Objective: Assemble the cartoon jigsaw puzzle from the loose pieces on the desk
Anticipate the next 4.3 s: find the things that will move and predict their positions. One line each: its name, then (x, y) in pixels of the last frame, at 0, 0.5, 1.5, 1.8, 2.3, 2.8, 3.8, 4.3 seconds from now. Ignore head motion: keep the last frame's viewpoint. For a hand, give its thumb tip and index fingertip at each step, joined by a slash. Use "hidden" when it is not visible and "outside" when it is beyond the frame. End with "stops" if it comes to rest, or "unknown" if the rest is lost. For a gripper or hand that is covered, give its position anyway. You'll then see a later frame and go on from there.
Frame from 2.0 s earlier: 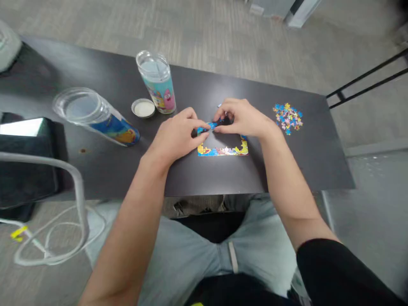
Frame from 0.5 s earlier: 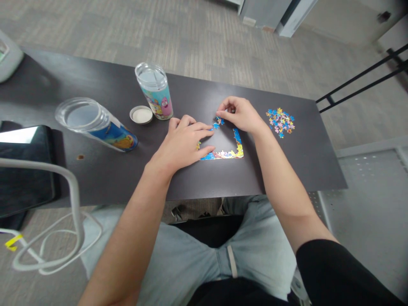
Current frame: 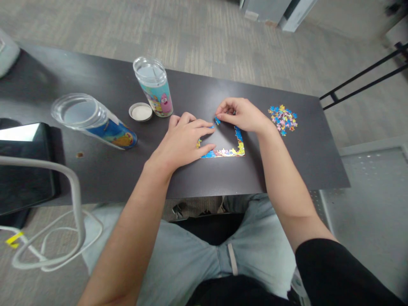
right hand: (215, 120)/(217, 117) (215, 126)/(216, 123) (219, 124)/(221, 120) (221, 126)/(223, 124) (217, 130)/(217, 124) (216, 134)/(220, 127) (223, 137)/(225, 130) (216, 134)/(222, 128)

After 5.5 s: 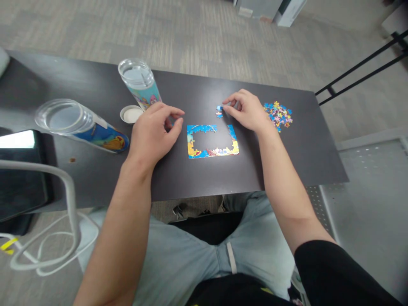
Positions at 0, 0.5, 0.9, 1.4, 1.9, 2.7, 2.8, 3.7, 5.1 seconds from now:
small blue puzzle piece: (219, 108) (219, 110) (220, 107) (221, 109) (223, 114) (225, 116) (225, 114) (224, 123) (218, 127)
left hand: (188, 119)/(185, 118) (177, 133)/(176, 127) (177, 135)/(178, 132) (179, 134)/(182, 128) (181, 131)/(181, 126) (193, 125)/(179, 126) (187, 125)/(177, 124) (182, 127)/(179, 126) (184, 124)/(181, 123)
right hand: (222, 111)/(223, 106) (219, 114)/(218, 110) (223, 111)/(219, 108) (222, 113)/(221, 110) (223, 117)/(227, 115) (223, 122)/(227, 115) (221, 121)/(225, 113) (216, 125)/(225, 119) (218, 126)/(218, 124)

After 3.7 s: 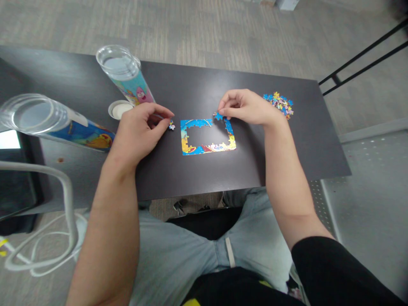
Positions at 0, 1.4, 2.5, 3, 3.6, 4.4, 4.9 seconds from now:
blue puzzle piece with pink flower: (171, 126) (174, 125) (201, 126) (220, 123) stops
left hand: (175, 122)/(171, 121) (176, 119)/(173, 118) (203, 113)/(201, 114) (216, 141)/(222, 133) stops
right hand: (212, 119)/(221, 113) (213, 120)/(214, 118) (191, 129)/(197, 118) (213, 127)/(221, 119) (211, 128)/(220, 120) (220, 123)/(222, 121) (214, 120)/(217, 112)

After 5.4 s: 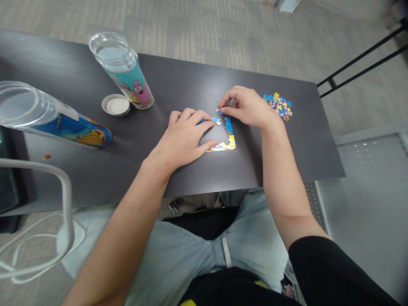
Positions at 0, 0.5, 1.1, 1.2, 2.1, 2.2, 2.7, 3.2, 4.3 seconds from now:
blue and white puzzle piece: (218, 110) (219, 109) (219, 111) (219, 109) (221, 109) (220, 110) (223, 118) stops
left hand: (214, 142)/(218, 131) (214, 142)/(217, 130) (214, 142)/(220, 130) (214, 142)/(221, 130) (214, 142)/(219, 130) (213, 141)/(219, 131) (214, 141)/(220, 131) (214, 142)/(221, 130) (193, 122)/(199, 114)
right hand: (217, 114)/(221, 112) (218, 115)/(223, 110) (214, 116)/(225, 109) (214, 116)/(222, 110) (213, 117)/(224, 109) (214, 116)/(225, 109) (219, 125)/(224, 117) (219, 121)/(228, 115) (220, 109)/(228, 111)

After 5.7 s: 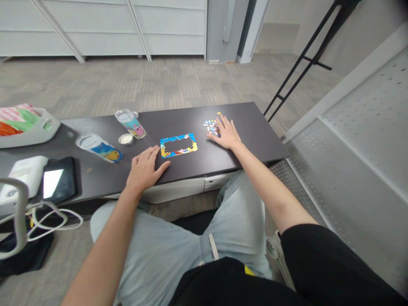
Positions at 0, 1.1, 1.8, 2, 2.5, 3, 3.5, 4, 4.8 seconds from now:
yellow puzzle piece: (219, 113) (219, 113) (219, 113) (219, 113) (219, 112) (214, 112) (169, 143) (164, 152) (167, 154)
left hand: (168, 160)/(165, 144) (171, 161)/(163, 145) (171, 162)/(163, 145) (172, 162)/(164, 145) (168, 162)/(162, 146) (162, 129)/(169, 128) (175, 114)/(173, 124) stops
right hand: (203, 134)/(215, 118) (214, 141)/(214, 132) (219, 136)/(218, 136) (219, 137)/(219, 136) (220, 114)/(219, 112) (212, 114)/(217, 112) (168, 146)/(170, 145) (166, 153)/(167, 153) (163, 153)/(167, 150)

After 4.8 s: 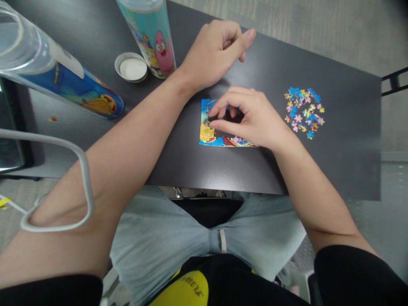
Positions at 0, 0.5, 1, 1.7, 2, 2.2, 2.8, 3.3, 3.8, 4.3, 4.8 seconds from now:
pink and orange puzzle piece: hidden hidden (287, 103) (285, 94) (286, 103) (279, 108) (277, 106) (277, 106) (277, 106) hidden hidden
pink and yellow puzzle piece: hidden hidden hidden hidden hidden hidden (307, 92) (307, 95) (308, 94) (247, 131) (245, 134)
left hand: (247, 37)/(241, 64) (252, 64)/(235, 63) (248, 95)/(240, 87) (245, 92)/(238, 86) (245, 92)/(239, 87) (245, 91)/(238, 87) (252, 89)/(240, 84) (251, 90)/(237, 85) (254, 89)/(239, 85) (250, 84)/(240, 83) (250, 83)/(241, 83)
right hand: (205, 126)/(211, 122) (312, 70)/(316, 76) (286, 105)/(294, 100) (280, 108)/(290, 100) (277, 105)/(288, 97) (279, 105)/(289, 98) (303, 102)/(307, 93) (308, 98)/(313, 95) (299, 99)/(314, 91) (239, 136)/(246, 128) (243, 133)/(245, 132)

